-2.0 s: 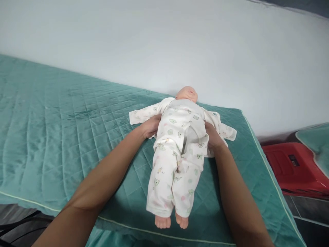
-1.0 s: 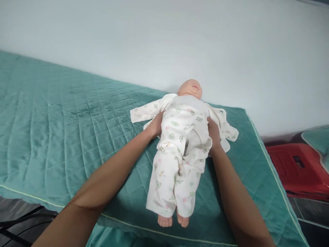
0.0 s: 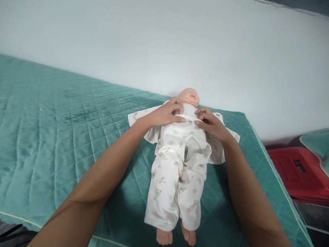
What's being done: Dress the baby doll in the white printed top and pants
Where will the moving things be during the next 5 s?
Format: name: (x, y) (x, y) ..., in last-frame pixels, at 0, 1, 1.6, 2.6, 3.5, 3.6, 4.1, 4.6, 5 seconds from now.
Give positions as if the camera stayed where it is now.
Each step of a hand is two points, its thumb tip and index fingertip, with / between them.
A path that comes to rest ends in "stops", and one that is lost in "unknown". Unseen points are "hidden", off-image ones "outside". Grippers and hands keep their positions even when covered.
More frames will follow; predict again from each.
white printed baby pants: (178, 168) (179, 157) (189, 153) (186, 157) (189, 165) (190, 167) (193, 182) (193, 172) (192, 177)
left hand: (186, 120)/(180, 117) (163, 131)/(168, 125) (177, 155)/(181, 144) (156, 167)/(168, 163) (164, 216)/(170, 215) (164, 217)/(170, 217) outside/(175, 246) (204, 224)/(205, 221) outside
right hand: (195, 122)/(201, 126) (203, 140)/(203, 130) (192, 157)/(192, 145) (216, 183)/(202, 175) (183, 210)/(181, 209) (184, 210)/(181, 210) (209, 238)/(199, 223) (222, 235)/(216, 236) outside

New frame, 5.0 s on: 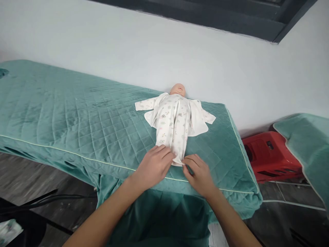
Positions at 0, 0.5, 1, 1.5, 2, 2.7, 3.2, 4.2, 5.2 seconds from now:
white printed baby pants: (172, 130) (172, 130) (169, 142) stops
left hand: (172, 159)/(175, 159) (162, 163)/(168, 162) (156, 131)/(161, 128) (159, 128)/(160, 130) (155, 130)/(157, 134) (148, 116)/(147, 116) (143, 114)/(142, 117) (148, 116)/(145, 123) (170, 116)/(166, 121)
right hand: (184, 165)/(180, 165) (191, 143)/(185, 138) (185, 136)/(183, 135) (183, 134)/(181, 135) (188, 141)/(184, 142) (205, 129)/(208, 129) (203, 125)/(204, 125) (157, 104)/(156, 100) (172, 92)/(168, 96)

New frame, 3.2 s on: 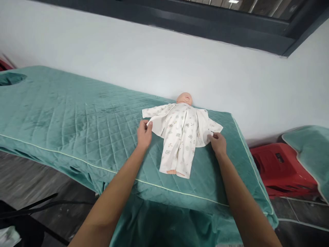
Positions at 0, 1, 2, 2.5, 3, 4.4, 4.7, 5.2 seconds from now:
left hand: (151, 122)/(150, 125) (156, 124)/(153, 131) (179, 126)/(175, 130) (183, 136)/(179, 138) (185, 104)/(185, 105) (183, 103)/(184, 103) (183, 104)/(185, 104) (183, 102)/(183, 99)
right hand: (211, 134)/(212, 134) (165, 111)/(164, 108) (181, 101)/(176, 104) (195, 108)/(190, 106) (188, 107)/(191, 109) (187, 100)/(186, 102) (186, 101)/(184, 102) (183, 105)/(185, 104)

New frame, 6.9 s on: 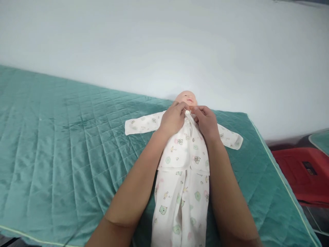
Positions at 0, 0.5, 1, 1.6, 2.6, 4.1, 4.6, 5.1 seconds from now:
left hand: (183, 111)/(190, 111) (186, 117)/(191, 113) (186, 120)/(192, 114) (186, 119)/(188, 121) (188, 126)/(188, 122) (189, 140)/(180, 144) (189, 144)/(187, 144) (190, 142)/(185, 145)
right hand: (194, 109)/(193, 111) (189, 129)/(193, 124) (194, 132)/(194, 131) (195, 126)/(193, 126) (185, 132)/(190, 125) (189, 136)/(197, 148) (192, 134)/(195, 148) (195, 135)/(197, 149)

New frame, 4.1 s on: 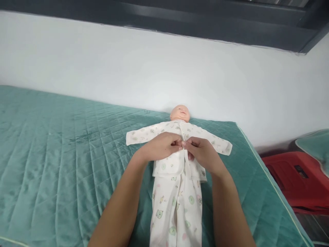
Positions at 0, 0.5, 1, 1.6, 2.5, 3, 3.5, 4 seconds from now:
left hand: (181, 147)/(175, 150) (182, 150)/(181, 150) (182, 148)/(179, 151) (184, 149)/(183, 151) (183, 150)/(185, 152) (178, 153)/(181, 149) (181, 132)/(184, 125) (184, 133)/(186, 125)
right hand: (182, 143)/(189, 154) (184, 141)/(188, 154) (187, 142)/(190, 155) (187, 142)/(190, 154) (190, 141)/(189, 147) (189, 144)/(192, 144) (196, 134)/(197, 128) (215, 150)/(221, 141)

